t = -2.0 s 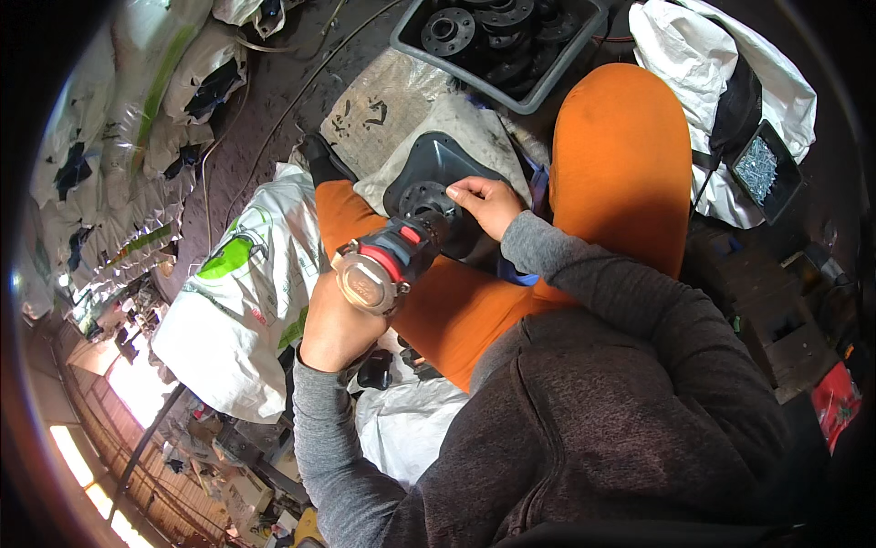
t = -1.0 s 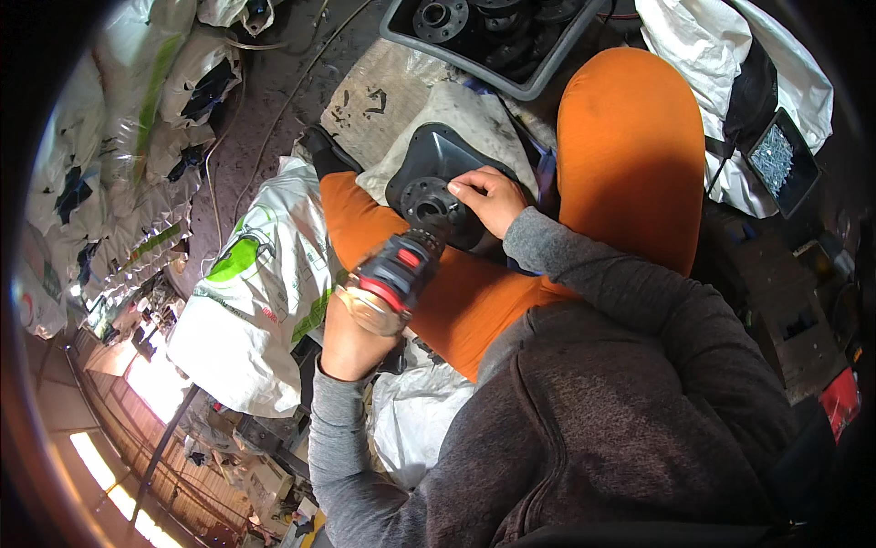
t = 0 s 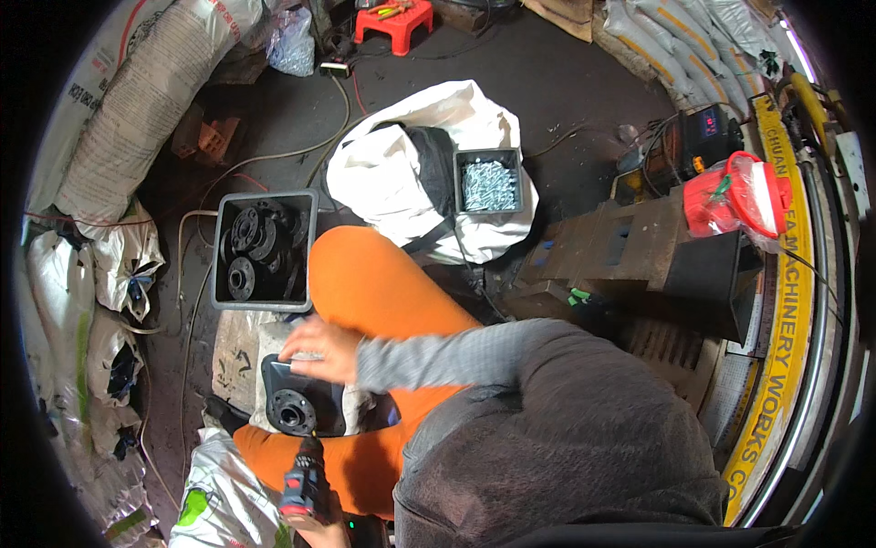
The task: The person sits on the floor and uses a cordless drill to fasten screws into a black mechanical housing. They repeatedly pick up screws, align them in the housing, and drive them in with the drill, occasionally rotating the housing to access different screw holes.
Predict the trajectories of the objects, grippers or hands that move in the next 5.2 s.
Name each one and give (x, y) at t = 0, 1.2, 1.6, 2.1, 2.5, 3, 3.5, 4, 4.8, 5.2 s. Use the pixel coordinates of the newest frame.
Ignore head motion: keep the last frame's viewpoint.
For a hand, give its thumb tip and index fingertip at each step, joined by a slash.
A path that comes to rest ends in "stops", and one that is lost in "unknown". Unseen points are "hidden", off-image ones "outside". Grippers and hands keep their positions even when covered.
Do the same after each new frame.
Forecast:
cordless drill: (305, 485) (332, 526) (333, 532) (338, 522) (366, 533) (379, 544) (326, 532) (292, 485) (295, 474) (278, 492)
black housing with attached flange: (300, 396) (300, 396) (300, 396) (300, 396) (300, 396) (300, 396) (300, 396) (295, 400) (293, 401) (275, 380)
small silver screw: hidden (330, 326) (318, 423) (328, 428) (354, 440) (378, 448) (342, 418) (280, 378) (279, 388) (267, 384)
left hand: (329, 488)/(310, 478) (362, 526)/(338, 518) (361, 527)/(334, 517) (365, 525)/(336, 511) (371, 535)/(334, 517) (384, 541)/(341, 523) (347, 529)/(319, 515) (318, 493)/(302, 485) (318, 491)/(302, 481) (310, 495)/(295, 483)
right hand: (302, 357)/(297, 349) (338, 324)/(333, 328) (324, 424)/(316, 420) (333, 427)/(325, 425) (359, 439)/(362, 438) (378, 448)/(386, 446) (345, 423)/(348, 419) (279, 387)/(282, 383) (282, 397)/(286, 392) (272, 392)/(273, 394)

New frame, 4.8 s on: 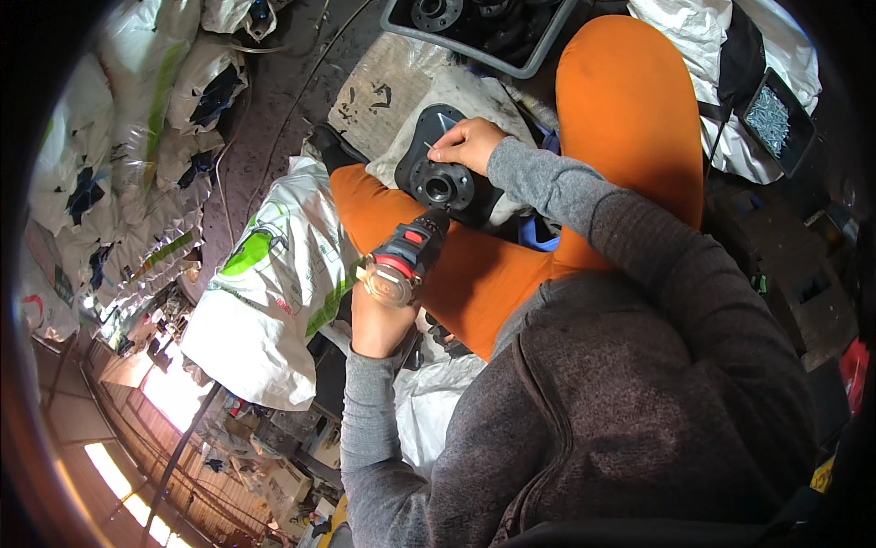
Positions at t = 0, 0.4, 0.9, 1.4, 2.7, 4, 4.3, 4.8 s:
cordless drill: (402, 258) (383, 279) (405, 271) (422, 266) (379, 255) (424, 262) (410, 271) (410, 265)
black housing with attached flange: (442, 170) (439, 140) stops
small silver screw: (430, 147) (423, 140) (432, 157) (431, 155) (429, 165) (443, 167) stops
left hand: (420, 288)/(407, 269) (422, 307)/(411, 287) (436, 292)/(422, 277) (446, 293)/(393, 254) (407, 282)/(397, 262) (445, 293)/(400, 246) (428, 289)/(414, 265) (429, 299)/(398, 257)
right hand: (430, 159)/(435, 154) (427, 153)/(423, 154) (428, 140)/(417, 155) (432, 140)/(417, 157) (433, 147)/(426, 146) (440, 155)/(434, 144) stops

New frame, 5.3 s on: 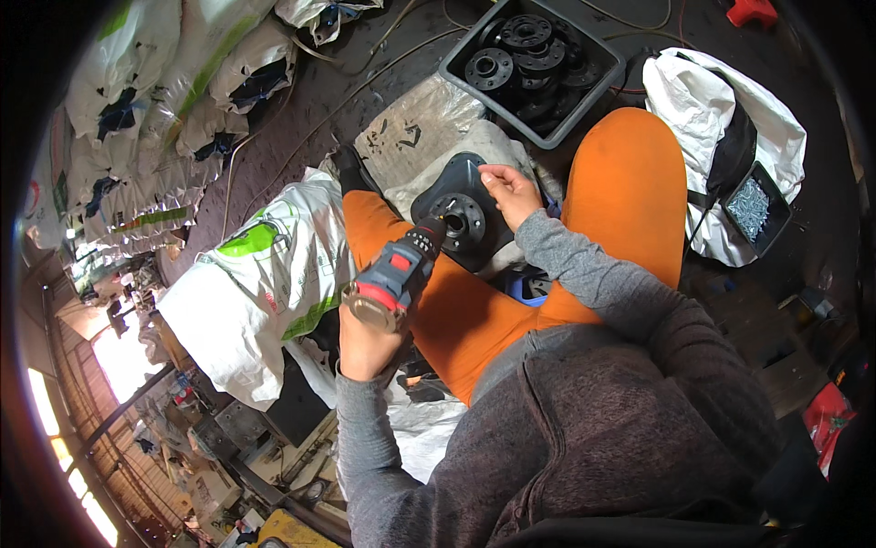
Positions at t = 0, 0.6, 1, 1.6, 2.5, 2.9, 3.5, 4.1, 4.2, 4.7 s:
cordless drill: (394, 277) (413, 228) (421, 257) (484, 320) (464, 329) stops
black housing with attached flange: (460, 211) (459, 206) (450, 197) (457, 223) hidden hidden hidden hidden hidden hidden
black square plastic housing: hidden hidden hidden hidden hidden hidden hidden (193, 377) (176, 368) (455, 202)
round black flange with holes: hidden hidden hidden hidden hidden hidden hidden (541, 28) (540, 38) (476, 181)
left hand: (413, 300)/(404, 273) (401, 257)/(395, 236) (406, 266)/(406, 238) (471, 357)/(446, 311) (250, 390)/(243, 384) (246, 313)/(244, 316) (249, 329)/(250, 334) (195, 409)/(196, 412) (190, 418)/(178, 421) (514, 235)/(509, 204)
right hand: (475, 179)/(471, 175) (463, 180)/(457, 178) (465, 185)/(456, 181) (449, 183)/(463, 179) (510, 119)/(507, 105) (564, 101)/(566, 87) (531, 53)/(524, 40) (541, 44)/(547, 15) (540, 52)/(542, 19) (505, 210)/(471, 187)

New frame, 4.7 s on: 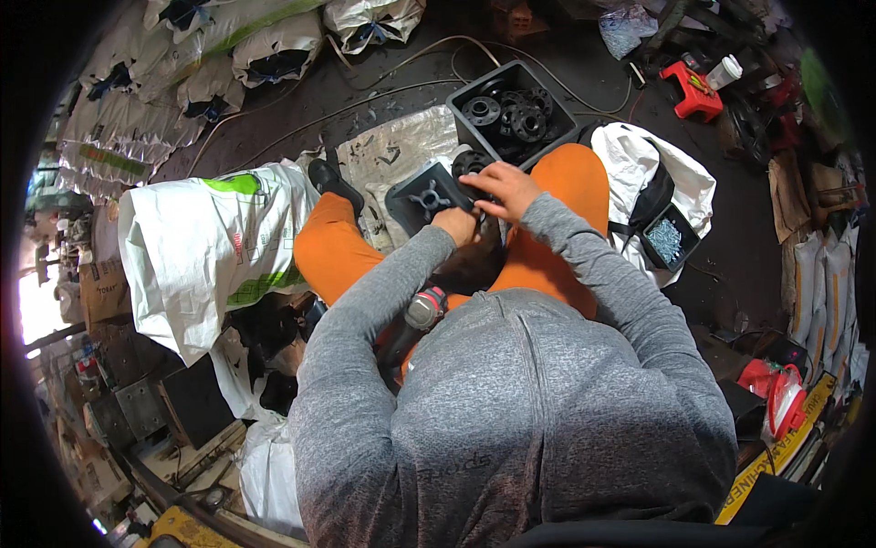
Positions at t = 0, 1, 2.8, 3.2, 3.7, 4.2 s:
cordless drill: (423, 312) (410, 309) (422, 324) (422, 320) (415, 279) (430, 262)
round black flange with holes: (472, 170) (428, 207) (439, 201) stops
handful of silver screws: hidden hidden (666, 235) (676, 248) (670, 245) (525, 176)
left hand: (474, 238)/(473, 215) (381, 294)/(379, 289) (407, 342)/(400, 316) (422, 347)/(412, 311) (424, 314)/(413, 294) (446, 295)/(433, 271)
right hand: (481, 205)/(463, 179) (435, 186)/(434, 181) (667, 229)/(664, 224) (684, 235)/(678, 224) (676, 239)/(672, 228) (532, 149)/(511, 158)

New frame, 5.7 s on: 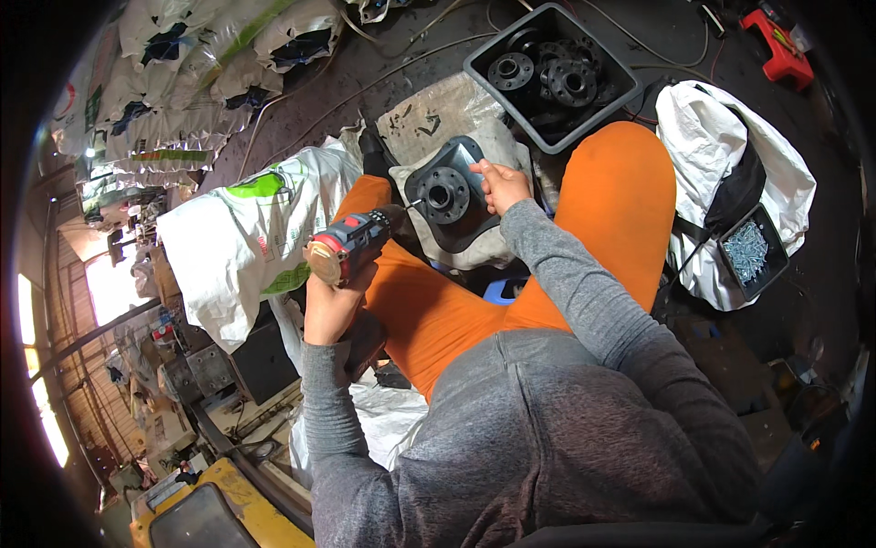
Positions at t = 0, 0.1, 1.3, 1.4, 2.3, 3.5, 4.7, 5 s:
cordless drill: (349, 244) (350, 243) (347, 220) (347, 219) (365, 209) (352, 297) (351, 272) (374, 254)
black square plastic housing: (453, 193) (454, 194) (459, 184) (458, 184) (457, 188) (428, 187) (461, 189) (457, 188)
left hand: (370, 270)/(363, 246) (371, 266)/(366, 245) (363, 245)/(359, 231) (363, 244)/(358, 230) (379, 235)/(377, 211) (373, 315)/(365, 292) (367, 299)/(361, 273) (391, 278)/(380, 255)
right hand: (480, 165)/(469, 169) (477, 166)/(469, 173) (442, 181)/(450, 190) (443, 182)/(451, 191) (458, 197)/(473, 198) (463, 199)/(443, 197) (511, 192)/(502, 190) (473, 177)/(485, 188)

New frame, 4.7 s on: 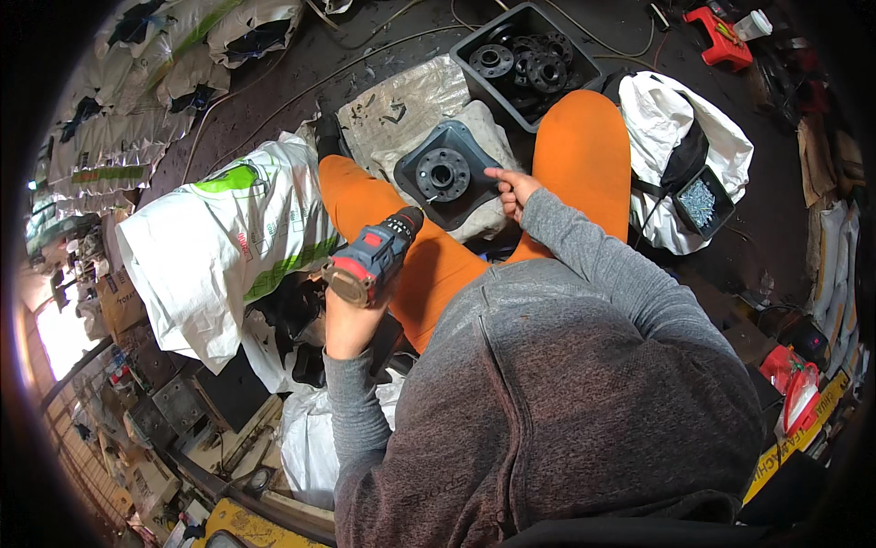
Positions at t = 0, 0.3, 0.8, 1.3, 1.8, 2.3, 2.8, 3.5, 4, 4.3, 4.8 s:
cordless drill: (372, 256) (389, 237) (398, 209) (375, 219) (380, 224) (385, 226) (395, 219) (399, 229) (386, 241) (405, 263) (406, 273)
left hand: (392, 282)/(384, 256) (411, 258)/(394, 238) (394, 239)/(387, 221) (397, 247)/(391, 223) (403, 249)/(391, 223) (408, 251)/(393, 226) (403, 246)/(393, 224) (396, 259)/(394, 237) (402, 270)/(394, 243) (429, 284)/(426, 266) (423, 297)/(416, 276)
right hand: (496, 172)/(485, 172) (460, 161)/(466, 171) (451, 171)/(460, 178) (466, 167)/(465, 166) (441, 202)/(438, 195) (436, 208)/(438, 200) (459, 162)/(464, 163) (448, 174)/(454, 182) (453, 182)/(459, 184) (491, 169)/(462, 169) (474, 169)/(444, 169)

